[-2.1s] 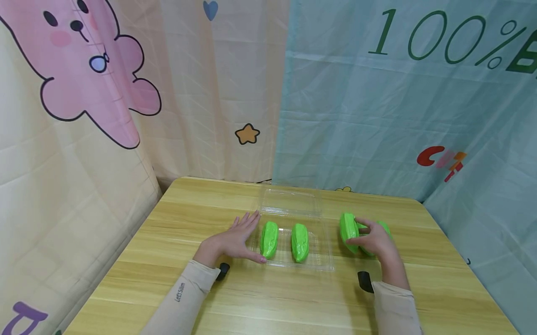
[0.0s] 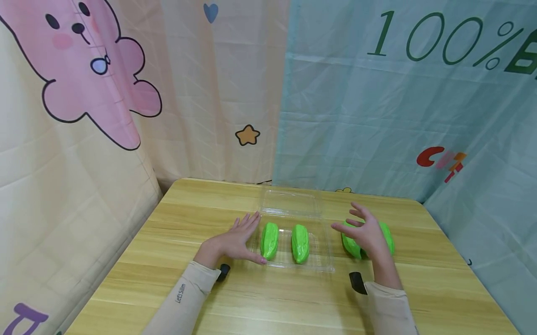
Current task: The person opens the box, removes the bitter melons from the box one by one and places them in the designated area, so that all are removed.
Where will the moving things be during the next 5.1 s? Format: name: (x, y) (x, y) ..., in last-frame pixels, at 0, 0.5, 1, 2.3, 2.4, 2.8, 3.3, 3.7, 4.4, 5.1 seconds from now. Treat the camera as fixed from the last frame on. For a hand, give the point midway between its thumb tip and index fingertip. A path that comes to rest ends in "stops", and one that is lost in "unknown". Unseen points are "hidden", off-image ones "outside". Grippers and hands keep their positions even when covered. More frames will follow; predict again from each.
green bitter melon: (300, 244) (300, 244) (300, 244) (300, 244) (300, 244) (300, 243) (300, 243) (301, 243) (300, 235) (309, 225)
right hand: (342, 213) (330, 215) (319, 220) (298, 238) (298, 238) (299, 238) (297, 241) (297, 242) (297, 236) (306, 224)

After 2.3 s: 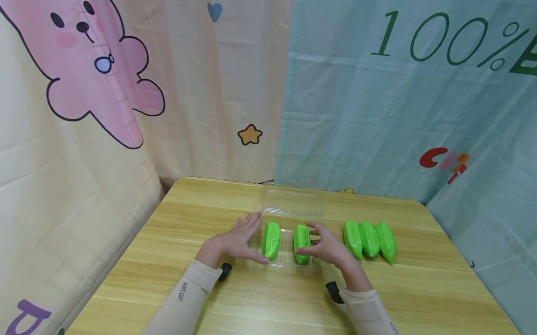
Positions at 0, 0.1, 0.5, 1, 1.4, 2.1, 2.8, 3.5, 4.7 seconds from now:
green bitter melon: (302, 244) (302, 244) (302, 243) (302, 243) (302, 243) (302, 235) (311, 225) (337, 217) (380, 217)
right hand: (300, 238) (300, 238) (300, 238) (299, 241) (299, 242) (298, 236) (308, 224) (336, 217) (380, 217)

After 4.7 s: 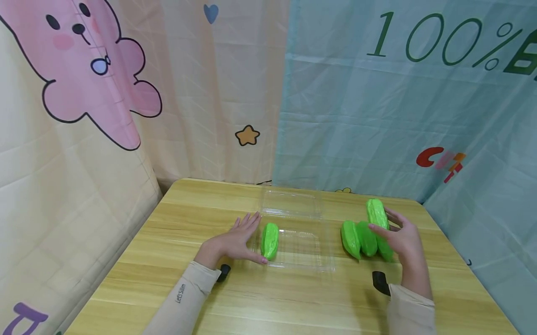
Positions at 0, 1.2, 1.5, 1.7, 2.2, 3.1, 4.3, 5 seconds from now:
green bitter melon: (378, 217) (403, 236) (403, 239) (401, 241) stops
right hand: (377, 216) (406, 233) (406, 236) (405, 238) unknown

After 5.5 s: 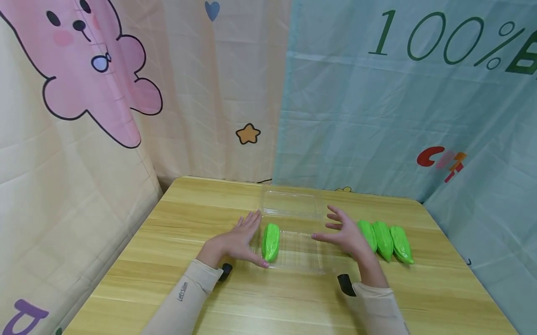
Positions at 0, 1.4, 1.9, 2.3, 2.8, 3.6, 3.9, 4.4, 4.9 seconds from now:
green bitter melon: (270, 242) (270, 242) (270, 242) (270, 242) (270, 243) (270, 243) (273, 241) (300, 228) (322, 220)
right hand: (320, 220) (295, 235) (283, 241) (276, 240) (267, 242) (267, 241) (272, 237) (298, 224) (319, 216)

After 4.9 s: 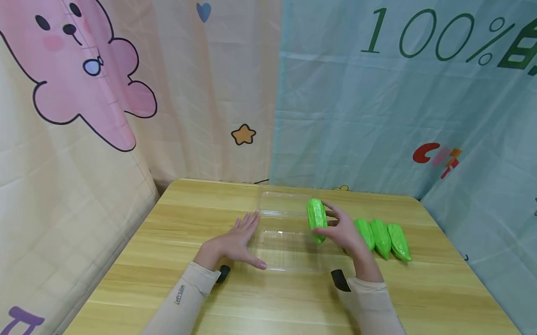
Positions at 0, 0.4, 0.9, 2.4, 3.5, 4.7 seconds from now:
green bitter melon: (317, 220) (341, 216) (360, 216) (421, 240) (414, 242) (425, 248)
right hand: (316, 216) (340, 213) (360, 213) (426, 233) (417, 234) unknown

